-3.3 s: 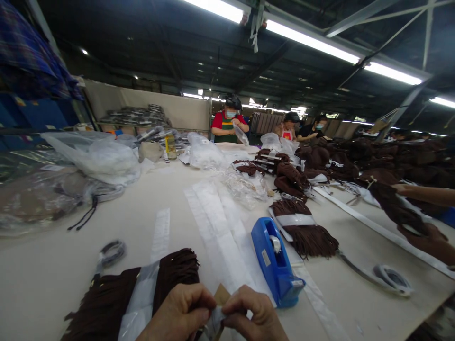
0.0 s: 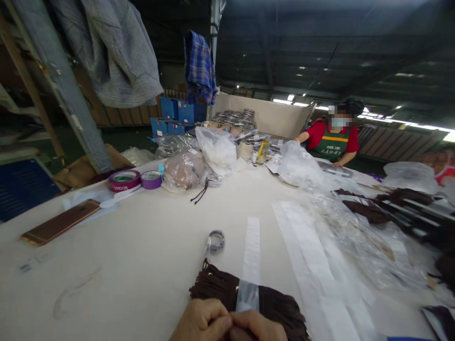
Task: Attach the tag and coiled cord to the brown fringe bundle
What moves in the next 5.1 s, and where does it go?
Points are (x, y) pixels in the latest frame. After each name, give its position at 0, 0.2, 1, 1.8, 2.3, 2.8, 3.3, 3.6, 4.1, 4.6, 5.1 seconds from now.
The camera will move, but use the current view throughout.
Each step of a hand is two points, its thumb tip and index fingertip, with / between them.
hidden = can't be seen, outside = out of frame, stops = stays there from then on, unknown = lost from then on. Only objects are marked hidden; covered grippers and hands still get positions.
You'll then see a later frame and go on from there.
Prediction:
brown fringe bundle: (249, 301) (244, 301) (242, 305) (243, 308) (242, 305) (243, 306) (231, 298) stops
left hand: (230, 318)/(229, 338) (212, 272)/(220, 275) (212, 283)/(220, 263) (212, 270)/(209, 289) (216, 263)/(217, 273) (213, 266)/(209, 283) (205, 261)/(202, 261) (207, 255)/(207, 258) (207, 251)/(205, 258) stops

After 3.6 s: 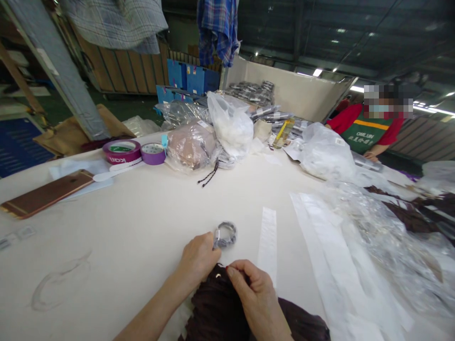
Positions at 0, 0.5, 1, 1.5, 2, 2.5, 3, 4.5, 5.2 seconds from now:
brown and white hang tag with string: hidden (273, 284) (268, 280) (267, 278) (261, 272) (260, 271) (257, 259) hidden hidden
brown fringe bundle: (249, 314) (249, 314) (249, 314) (249, 314) (215, 297) (216, 298) (217, 304) (226, 309) (223, 307)
coiled cord in clear wrap: (225, 235) (224, 229) (223, 228) (224, 228) (224, 229) (220, 230) (220, 233) (219, 233) (216, 232)
left hand: (213, 248)/(214, 251) (214, 243)/(211, 251) (215, 243)/(209, 252) (215, 244)/(211, 252) (216, 243)/(214, 251) (205, 265)/(205, 273) (201, 261)/(206, 270) (193, 263)/(203, 265) (181, 244)/(184, 251)
right hand: (229, 269)/(225, 280) (224, 258)/(219, 268) (224, 264)/(219, 274) (222, 265)/(217, 274) (217, 267)/(214, 277) (215, 265)/(215, 276) (222, 267)/(211, 266) (218, 261)/(211, 267) (206, 256)/(203, 260)

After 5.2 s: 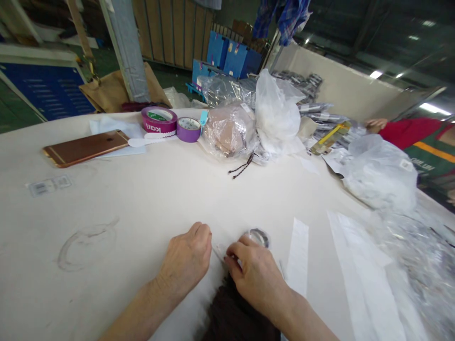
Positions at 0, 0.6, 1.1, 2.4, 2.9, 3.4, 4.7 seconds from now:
brown and white hang tag with string: hidden hidden (275, 283) (231, 313) (226, 302) (216, 300) hidden
brown fringe bundle: (238, 317) (243, 303) (270, 326) (270, 326) (270, 326) (270, 326) (254, 334)
coiled cord in clear wrap: (257, 241) (257, 240) (249, 250) stops
left hand: (205, 236)/(206, 244) (215, 252)/(233, 232) (230, 252)/(224, 258) (233, 255)/(222, 258) (223, 333)/(217, 318) (220, 334)/(217, 306) (157, 258)/(161, 244)
right hand: (231, 258)/(226, 260) (232, 253)/(230, 260) (268, 273)/(259, 273) (224, 315)/(219, 308) (215, 290)/(215, 283) (215, 295)/(210, 287) outside/(334, 334)

